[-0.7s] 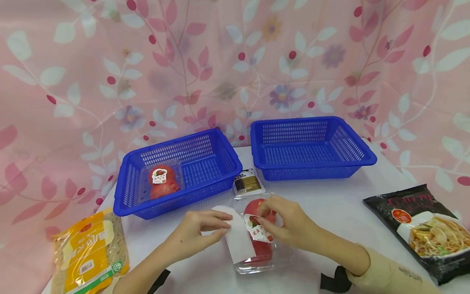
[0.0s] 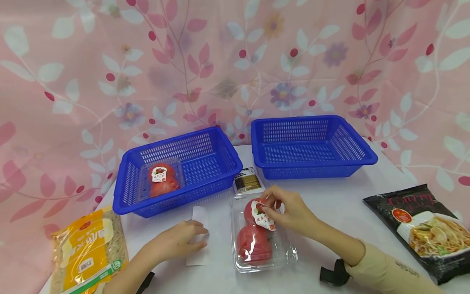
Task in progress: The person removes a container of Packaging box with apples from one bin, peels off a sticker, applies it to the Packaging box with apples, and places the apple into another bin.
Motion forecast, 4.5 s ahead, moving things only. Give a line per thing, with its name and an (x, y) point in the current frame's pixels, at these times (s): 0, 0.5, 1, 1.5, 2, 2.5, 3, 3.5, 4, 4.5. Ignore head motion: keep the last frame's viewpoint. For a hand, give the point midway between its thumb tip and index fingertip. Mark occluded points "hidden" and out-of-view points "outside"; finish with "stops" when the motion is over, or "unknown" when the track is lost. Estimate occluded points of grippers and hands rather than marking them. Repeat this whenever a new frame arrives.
left hand: (206, 243) (226, 230) (253, 230) (254, 235) (250, 241) (252, 246) (260, 245) (260, 243) (262, 242) (264, 241)
right hand: (261, 207) (258, 212) (259, 212) (258, 213) (258, 214) (262, 214) (266, 219) (265, 224) (263, 226) (262, 227)

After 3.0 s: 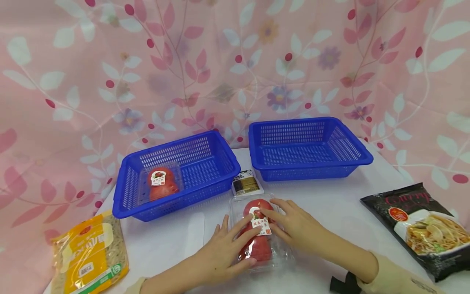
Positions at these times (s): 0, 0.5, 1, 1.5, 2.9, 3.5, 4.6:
clear plastic box of red apples: (258, 234) (258, 233) (257, 232) (257, 227) (200, 146) (201, 166) (201, 168)
white printed fruit sticker: (259, 222) (259, 222) (258, 220) (258, 215) (201, 134) (202, 156) (203, 162)
left hand: (258, 245) (259, 244) (260, 243) (262, 241) (198, 144) (200, 165) (200, 169)
right hand: (264, 219) (264, 224) (261, 226) (260, 228) (199, 141) (201, 159) (198, 166)

